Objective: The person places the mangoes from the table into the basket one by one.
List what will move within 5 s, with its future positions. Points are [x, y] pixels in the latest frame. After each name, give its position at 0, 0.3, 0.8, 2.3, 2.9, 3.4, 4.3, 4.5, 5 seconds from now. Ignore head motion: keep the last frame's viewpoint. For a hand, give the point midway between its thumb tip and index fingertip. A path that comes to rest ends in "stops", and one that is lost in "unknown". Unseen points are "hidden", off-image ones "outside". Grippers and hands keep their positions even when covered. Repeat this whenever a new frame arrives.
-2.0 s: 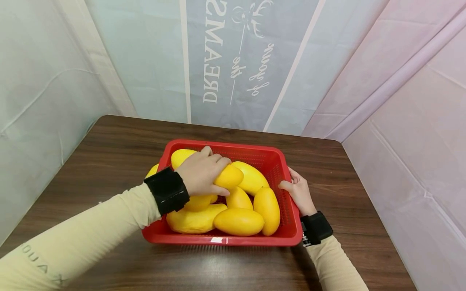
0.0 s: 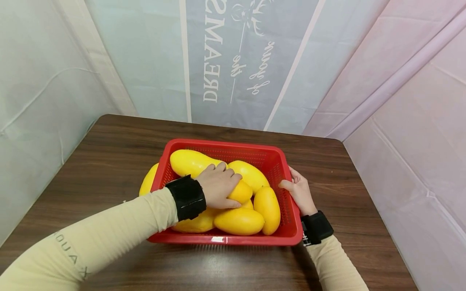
left hand: [243, 195] [243, 195] [245, 192] [174, 161] [153, 161] [152, 171] [157, 179] stops

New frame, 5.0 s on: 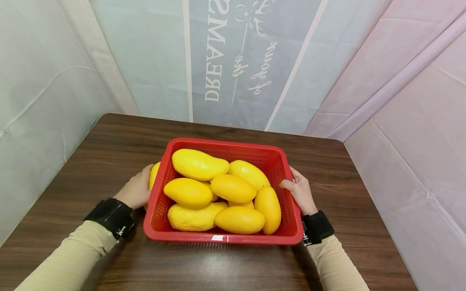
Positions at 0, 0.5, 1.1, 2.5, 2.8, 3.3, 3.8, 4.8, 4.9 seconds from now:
large yellow mango: [153, 181] [150, 180] [143, 170] [192, 135] [203, 137] [224, 143] [236, 148] [253, 156] [254, 158]
left hand: [161, 178] [157, 174] [144, 162] [191, 134] [202, 137] [230, 144] [240, 146] [254, 154] [255, 155]

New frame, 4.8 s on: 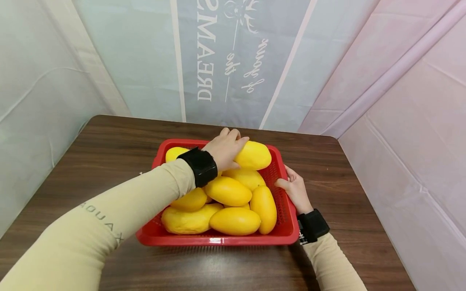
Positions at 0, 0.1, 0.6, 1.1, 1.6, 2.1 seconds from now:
large yellow mango: [247, 155] [248, 157] [249, 159] [251, 162] [254, 166] [255, 169]
left hand: [248, 153] [249, 154] [249, 159] [253, 159] [253, 166] [254, 168]

